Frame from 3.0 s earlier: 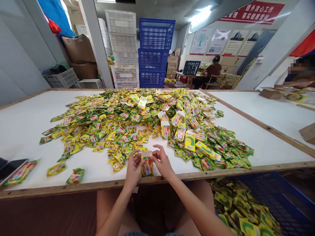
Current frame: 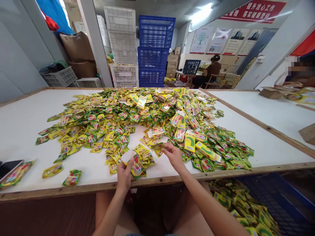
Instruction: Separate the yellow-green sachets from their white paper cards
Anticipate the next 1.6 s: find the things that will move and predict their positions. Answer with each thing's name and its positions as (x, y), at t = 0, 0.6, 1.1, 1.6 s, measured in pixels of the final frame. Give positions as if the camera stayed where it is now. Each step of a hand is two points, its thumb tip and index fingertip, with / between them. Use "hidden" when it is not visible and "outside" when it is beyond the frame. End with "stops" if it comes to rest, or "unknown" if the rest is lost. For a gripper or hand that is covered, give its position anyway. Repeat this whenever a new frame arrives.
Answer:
yellow-green carton with white flap: (135, 167) (154, 174) (155, 165) (155, 168)
yellow-green sachet: (158, 149) (164, 156) (172, 151) (156, 157)
left hand: (133, 158)/(132, 153) (155, 161)/(156, 159) (154, 157)/(156, 152) (164, 163)/(162, 162)
right hand: (162, 149)/(161, 146) (171, 159)/(166, 157) (171, 149)/(172, 144) (158, 155)/(154, 155)

